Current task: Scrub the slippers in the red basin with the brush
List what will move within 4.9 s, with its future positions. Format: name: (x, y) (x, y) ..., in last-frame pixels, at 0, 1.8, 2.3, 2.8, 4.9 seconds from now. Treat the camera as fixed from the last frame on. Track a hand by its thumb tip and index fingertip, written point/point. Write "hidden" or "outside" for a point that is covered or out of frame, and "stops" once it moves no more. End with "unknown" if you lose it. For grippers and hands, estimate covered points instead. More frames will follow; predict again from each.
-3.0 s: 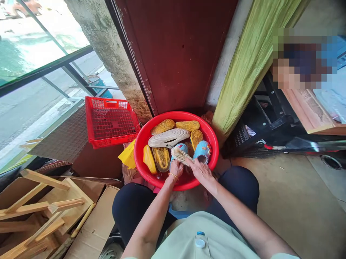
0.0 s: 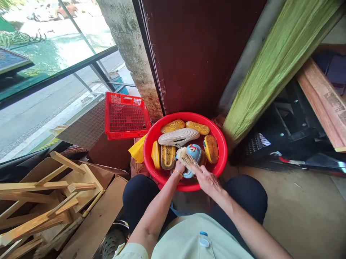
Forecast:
scrub brush with blue handle: (189, 162) (206, 155) (199, 153) (189, 147) (201, 155)
light blue child's slipper: (194, 153) (194, 153) (189, 158) hidden (166, 161)
right hand: (200, 171)/(193, 162) (209, 165)/(204, 154) (200, 163)/(197, 156) (196, 157)/(189, 150) (204, 166)/(200, 157)

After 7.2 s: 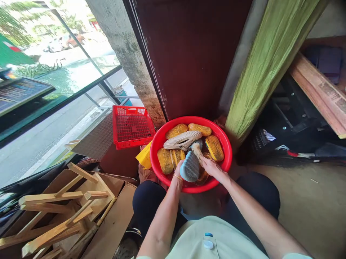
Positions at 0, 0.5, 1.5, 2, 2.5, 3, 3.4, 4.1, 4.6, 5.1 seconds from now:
scrub brush with blue handle: (199, 154) (212, 144) (208, 149) (206, 151) (203, 150) (220, 144) (216, 146) stops
light blue child's slipper: (190, 167) (190, 153) (181, 151) (181, 156) stops
yellow slipper with blue insole: (204, 170) (204, 170) (204, 170) (205, 164) (204, 164) (196, 156) (194, 156) (199, 160) (203, 163) (203, 165)
left hand: (186, 158)/(190, 159) (182, 150)/(182, 152) (188, 157)/(185, 151) (204, 183)/(201, 163) (204, 182)/(205, 166) (190, 158)/(192, 152) (190, 157)/(192, 152) (195, 160)/(197, 157) (199, 164)/(200, 161) (198, 170)/(203, 165)
right hand: (203, 162)/(198, 158) (213, 157)/(214, 145) unknown

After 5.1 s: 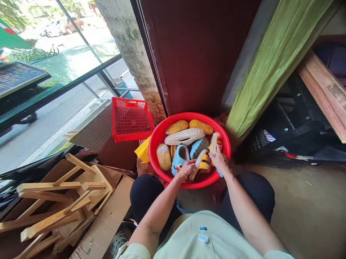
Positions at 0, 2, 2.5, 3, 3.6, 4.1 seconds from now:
scrub brush with blue handle: (215, 147) (205, 154) (197, 158) (206, 151) (203, 146) (194, 157)
yellow slipper with blue insole: (201, 163) (199, 165) (200, 161) (194, 156) stops
left hand: (196, 168)/(201, 163) (197, 160)/(202, 164) (197, 158)/(200, 159) (188, 156)/(195, 157) (193, 160)/(194, 159) (192, 160)/(194, 159)
right hand: (210, 153)/(218, 145) (208, 166)/(207, 160) (200, 170)/(199, 164) (207, 161)/(207, 156) (206, 160)/(203, 154) (201, 173)/(197, 164)

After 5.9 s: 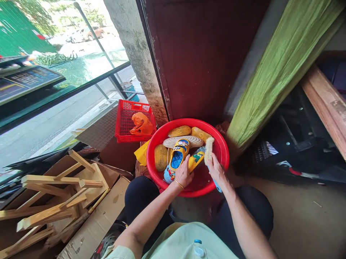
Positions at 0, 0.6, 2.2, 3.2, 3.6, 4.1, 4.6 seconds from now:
scrub brush with blue handle: (209, 155) (203, 155) (215, 152) (201, 155) (201, 155) (197, 158) (210, 169)
yellow clog with green decoration: (197, 158) (191, 165) (193, 163) (187, 157) (183, 157) (185, 156) (190, 172)
left hand: (192, 173)/(191, 156) (191, 177)/(191, 159) (198, 161)/(198, 158) (198, 164)/(199, 160) (193, 166)/(195, 158) (193, 159)/(194, 161) (197, 165)/(194, 169)
right hand: (208, 160)/(209, 153) (202, 166)/(201, 164) (212, 159)/(213, 154) (204, 169)/(204, 160) (201, 168)/(202, 161) (201, 172)/(202, 164) (205, 171)/(206, 169)

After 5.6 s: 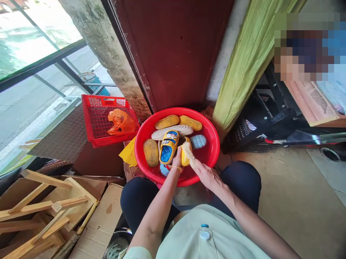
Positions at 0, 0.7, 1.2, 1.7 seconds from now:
scrub brush with blue handle: (189, 153) (190, 146) (198, 149) (185, 152)
right hand: (196, 167)/(193, 159) (198, 161)/(195, 154) (196, 154)/(197, 148) (193, 166)/(188, 157)

